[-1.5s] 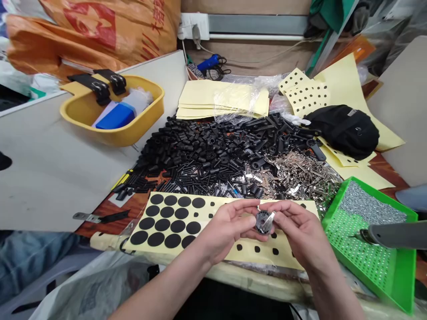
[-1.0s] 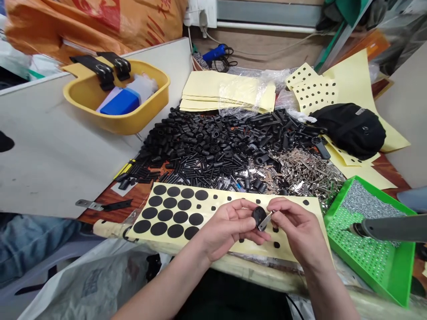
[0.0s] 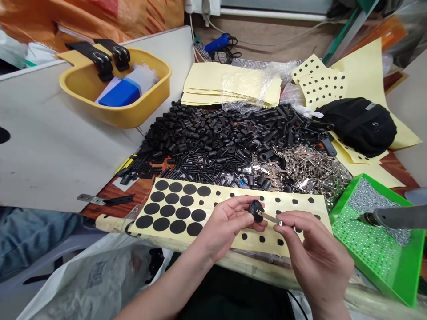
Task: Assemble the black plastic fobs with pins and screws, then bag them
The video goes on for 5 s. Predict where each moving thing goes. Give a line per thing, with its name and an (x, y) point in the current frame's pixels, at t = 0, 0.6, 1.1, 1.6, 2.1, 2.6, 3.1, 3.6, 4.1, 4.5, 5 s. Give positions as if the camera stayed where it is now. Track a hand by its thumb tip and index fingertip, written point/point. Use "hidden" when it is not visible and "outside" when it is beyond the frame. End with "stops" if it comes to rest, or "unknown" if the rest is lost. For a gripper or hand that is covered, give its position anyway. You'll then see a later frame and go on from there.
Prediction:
round black plastic cap: (256, 211) (257, 212) (258, 215) (262, 218) (262, 216) (264, 217) (264, 217) (264, 217) (262, 212) (260, 212) (260, 215)
flat metal pin: (270, 219) (269, 218) (269, 221) (269, 222) (267, 220) (268, 219) (257, 214) (257, 214) hidden hidden hidden
left hand: (261, 215)/(260, 200) (260, 217)/(260, 202) (264, 220)/(261, 205) (268, 225)/(265, 210) (268, 225)/(265, 210) (269, 228)/(268, 210) (269, 230)/(269, 211) (268, 229)/(269, 211) (266, 223)/(263, 206) (266, 222)/(262, 206) (262, 223)/(264, 209)
right hand: (279, 227)/(280, 226) (279, 224)/(277, 224) (279, 226)/(275, 225) (273, 224)/(269, 225) (270, 224)/(269, 224) (269, 223)/(269, 223) (266, 223)/(267, 226) (267, 221)/(267, 225) (265, 219)/(265, 224) (265, 220)/(266, 224) (267, 219)/(268, 227)

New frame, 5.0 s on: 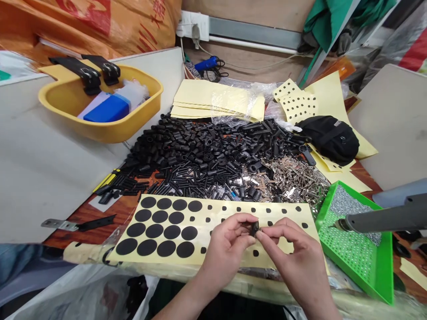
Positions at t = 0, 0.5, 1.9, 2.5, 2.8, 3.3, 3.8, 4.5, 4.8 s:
flat metal pin: hidden hidden (260, 233) (252, 231) stops
left hand: (256, 237)/(257, 221) (257, 231)/(253, 216) (258, 227)/(248, 237) (266, 245)/(268, 226) (261, 243)/(265, 227) (258, 239)/(266, 234) (259, 236)/(268, 224) (259, 240)/(267, 229) (261, 243)/(263, 225)
right hand: (261, 232)/(262, 240) (259, 230)/(260, 224) (266, 236)/(262, 235) (269, 233)/(264, 231) (267, 234)/(263, 234) (268, 233)/(262, 233) (274, 233)/(266, 233) (268, 233)/(265, 238) (269, 234)/(264, 237)

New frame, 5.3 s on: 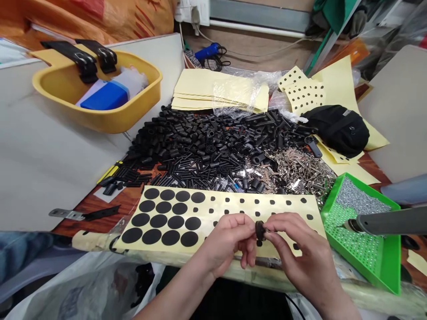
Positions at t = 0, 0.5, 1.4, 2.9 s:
round black plastic cap: (260, 230) (261, 230) (258, 227) (251, 226)
flat metal pin: (266, 230) (268, 230) (263, 227) (244, 228)
left hand: (261, 224)/(254, 238) (262, 222)/(253, 237) (258, 219)/(250, 235) (258, 239)/(259, 220)
right hand: (270, 231)/(265, 231) (263, 235)/(260, 221) (260, 234)/(259, 219) (261, 230)/(257, 233)

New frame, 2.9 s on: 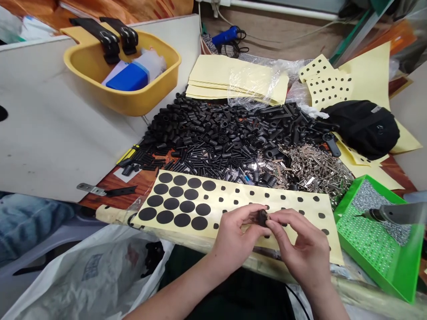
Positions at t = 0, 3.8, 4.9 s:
round black plastic cap: (262, 217) (252, 205) (288, 213)
flat metal pin: (255, 218) (244, 208) (280, 213)
black plastic sleeve: hidden (203, 188) (267, 210)
left hand: (268, 230)/(270, 212) (210, 195)/(203, 185) (280, 224)/(261, 207)
right hand: (272, 222)/(268, 223) (257, 208)/(255, 206) (295, 215)/(294, 212)

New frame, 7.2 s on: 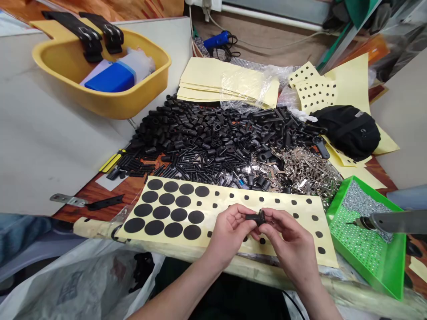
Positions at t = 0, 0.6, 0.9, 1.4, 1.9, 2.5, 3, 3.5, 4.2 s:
black plastic sleeve: (252, 217) (250, 218) (251, 218) (251, 219) (252, 221) (252, 221) (253, 221) (254, 222) (255, 225)
left hand: (260, 222)/(254, 217) (258, 223)/(253, 217) (258, 222)/(256, 217) (258, 224)/(257, 219) (258, 228)/(257, 221) (258, 229)/(257, 221) (257, 228)/(257, 221) (256, 228)/(260, 223) (261, 222)/(264, 226)
right hand: (263, 223)/(263, 213) (260, 225)/(260, 213) (264, 233)/(261, 207) (262, 231)/(263, 209) (261, 231)/(259, 216) (263, 218)/(266, 237) (257, 226)/(260, 236) (256, 226)/(259, 227) (259, 230)/(257, 215)

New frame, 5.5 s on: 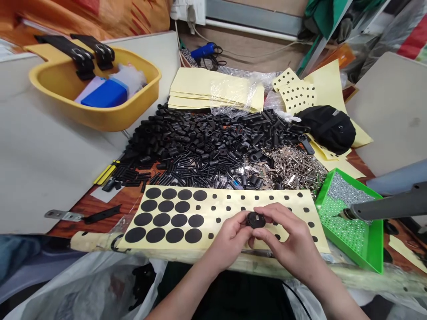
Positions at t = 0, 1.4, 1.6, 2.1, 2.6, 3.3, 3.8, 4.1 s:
round black plastic cap: (256, 220) (262, 219) (262, 217) (260, 204) (274, 168) (285, 165) stops
black plastic sleeve: hidden hidden (253, 219) (251, 207) (264, 172) (276, 166) stops
black plastic fob body: hidden hidden hidden hidden hidden hidden (254, 130) (251, 160)
left hand: (258, 227)/(262, 225) (256, 223)/(267, 222) (250, 222)/(261, 218) (248, 216)/(251, 206) (237, 183)/(239, 179) (283, 134)/(277, 131) (265, 136)/(261, 133) (263, 161)/(254, 159)
right hand: (257, 226)/(253, 212) (273, 225)/(269, 212) (273, 221)/(272, 213) (265, 209)/(264, 210) (281, 170)/(281, 172) (291, 162)/(287, 172) (290, 164)/(287, 172) (289, 167)/(288, 170)

